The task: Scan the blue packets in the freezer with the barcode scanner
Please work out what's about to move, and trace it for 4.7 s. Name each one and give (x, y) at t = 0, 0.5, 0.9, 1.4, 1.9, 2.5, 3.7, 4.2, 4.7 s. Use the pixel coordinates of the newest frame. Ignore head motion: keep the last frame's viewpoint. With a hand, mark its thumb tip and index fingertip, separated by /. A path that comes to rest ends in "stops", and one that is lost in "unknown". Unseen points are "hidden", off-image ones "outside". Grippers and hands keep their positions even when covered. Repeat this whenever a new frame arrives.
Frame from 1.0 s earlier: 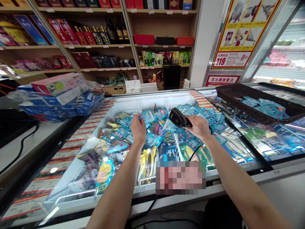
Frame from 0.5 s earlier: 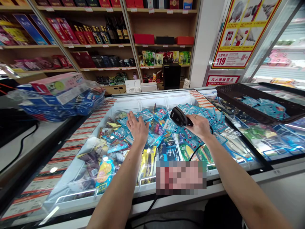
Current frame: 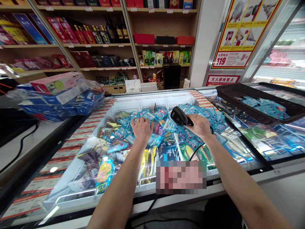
black barcode scanner: (180, 116) (181, 115) (180, 115) (178, 118) (176, 123) (175, 124) (180, 117) (184, 114) (188, 115)
blue packet: hidden hidden hidden (157, 116) (159, 117) (156, 116) (147, 118) (145, 118) (145, 118)
left hand: (153, 123)/(150, 121) (163, 124)/(159, 123) (171, 129)/(163, 124) (155, 119)/(152, 116) (154, 120)/(153, 116) (153, 119)/(151, 116) (148, 119)/(146, 114) (160, 124)/(159, 125) (168, 127)/(169, 123)
right hand: (186, 123)/(186, 117) (187, 122)/(187, 116) (186, 122)/(187, 116) (186, 125)/(184, 118) (183, 128)/(181, 122) (182, 128)/(181, 123) (187, 123)/(186, 117) (189, 121)/(190, 114) (193, 121)/(194, 114)

